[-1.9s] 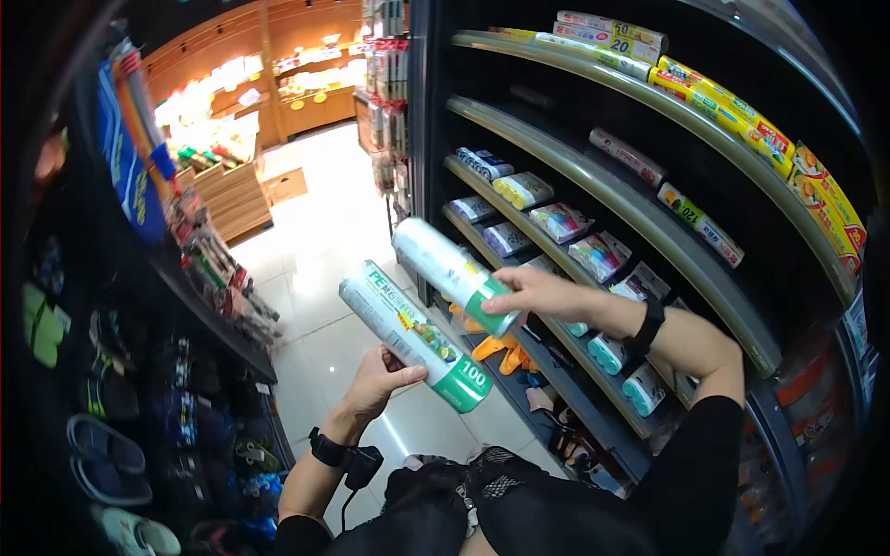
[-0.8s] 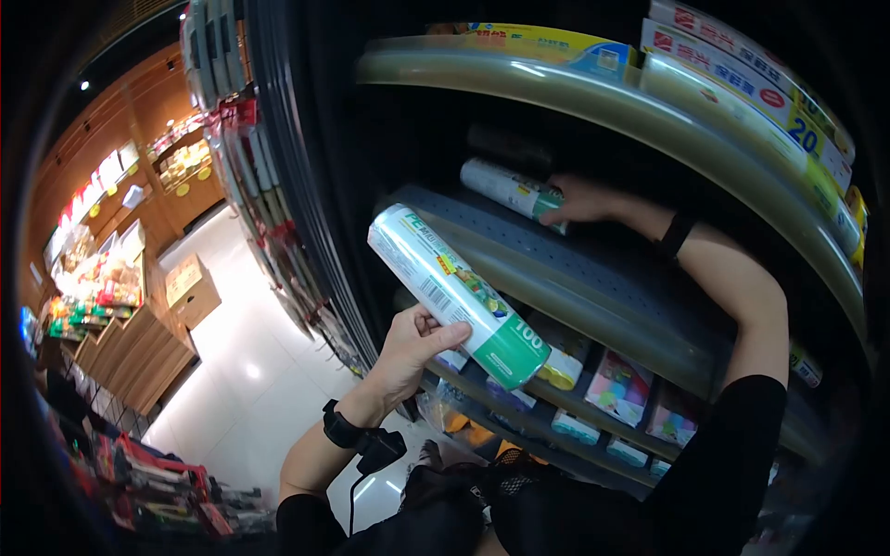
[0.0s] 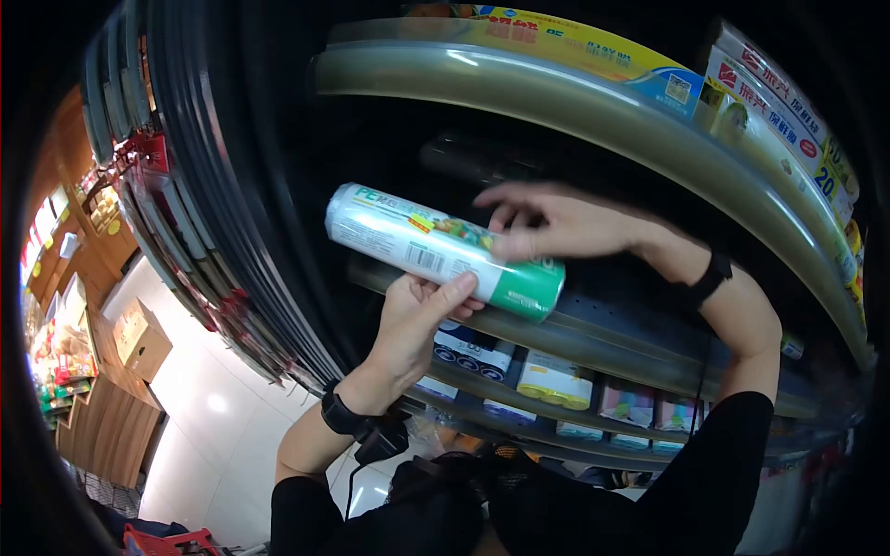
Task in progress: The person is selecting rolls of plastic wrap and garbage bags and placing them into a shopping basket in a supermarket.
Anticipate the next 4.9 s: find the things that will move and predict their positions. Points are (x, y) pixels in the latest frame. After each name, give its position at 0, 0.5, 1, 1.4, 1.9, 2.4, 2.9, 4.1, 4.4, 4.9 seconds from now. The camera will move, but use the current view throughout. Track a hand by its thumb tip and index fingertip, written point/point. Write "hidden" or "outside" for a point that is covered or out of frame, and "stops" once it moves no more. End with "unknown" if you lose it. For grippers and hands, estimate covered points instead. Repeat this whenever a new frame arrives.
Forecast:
white and green plastic bag roll: (445, 250) (453, 189) (462, 182) (466, 174) (470, 175) (479, 163) (479, 163) hidden hidden hidden
left hand: (471, 276)/(471, 265) (445, 324)/(460, 298) (423, 377)/(434, 369) (407, 372)/(419, 365) (399, 376)/(407, 373) (435, 407)/(441, 405) (637, 485)/(639, 482) (781, 527)/(777, 528) unknown
right hand: (500, 249)/(485, 199) (480, 217)/(478, 174) (492, 197)/(494, 167) (496, 195)/(511, 170) (525, 192)/(543, 185) (590, 231)/(591, 200) (669, 532)/(675, 524) outside unknown

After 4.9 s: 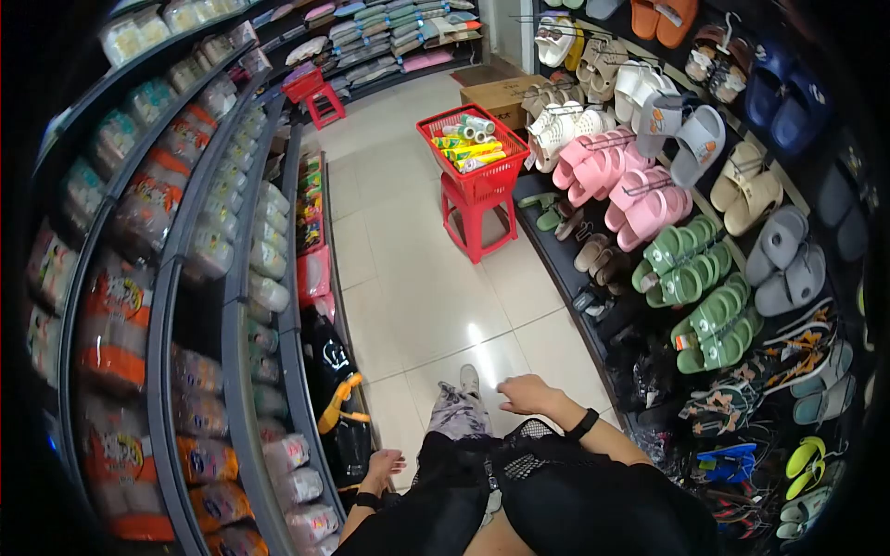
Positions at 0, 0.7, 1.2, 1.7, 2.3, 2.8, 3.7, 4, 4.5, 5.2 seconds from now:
white and green plastic bag roll: (467, 133) (467, 133) (467, 133) (467, 133) (467, 133) (457, 123) (529, 162) (545, 259) (600, 488) outside
white and green plastic bag roll: (477, 124) (477, 124) (477, 124) (478, 120) (483, 127) (474, 125) (537, 199) (531, 299) (567, 511) outside
left hand: (398, 447)/(401, 450) (412, 204)/(413, 209) (426, 129)/(429, 135) (453, 105)/(455, 109) (462, 106)/(461, 112) (458, 100)/(457, 104) (499, 123)/(524, 136) (521, 212)/(542, 240) (602, 482)/(603, 500) outside
right hand: (505, 402)/(509, 390) (509, 218)/(517, 218) (484, 127)/(486, 126) (478, 102)/(482, 95) (477, 105)/(488, 101) (467, 101)/(478, 105) (495, 151)/(520, 163) (492, 244)/(516, 268) (556, 502)/(563, 520) outside

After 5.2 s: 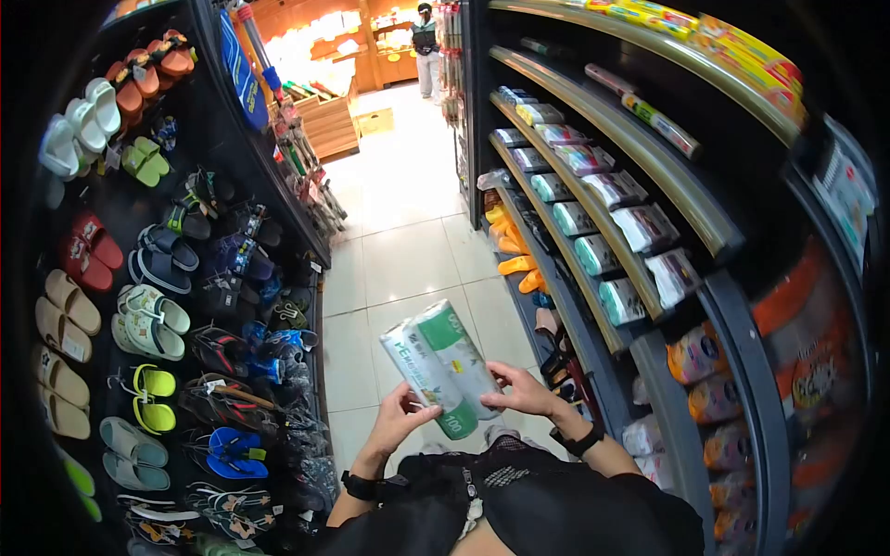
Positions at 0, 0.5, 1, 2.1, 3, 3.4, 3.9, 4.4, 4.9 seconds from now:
white and green plastic bag roll: (428, 381) (394, 201) (435, 104) (514, 38) (521, 42) (520, 41) (526, 36) (526, 36) hidden
white and green plastic bag roll: (460, 359) (409, 165) (446, 82) (531, 35) (537, 41) (537, 41) (544, 40) (544, 40) hidden
left hand: (438, 409)/(432, 390) (395, 192)/(395, 187) (425, 89)/(429, 90) (494, 25)/(500, 29) (494, 40)/(501, 33) (490, 48)/(497, 44) (491, 74)/(499, 75) (494, 137)/(501, 145) (526, 230)/(531, 233)
right hand: (482, 398)/(476, 370) (423, 172)/(423, 155) (441, 72)/(448, 72) (511, 23)/(523, 25) (509, 29)/(522, 28) (508, 29)/(521, 27) (508, 29)/(515, 23) (478, 180)/(484, 188) (477, 239)/(482, 253)

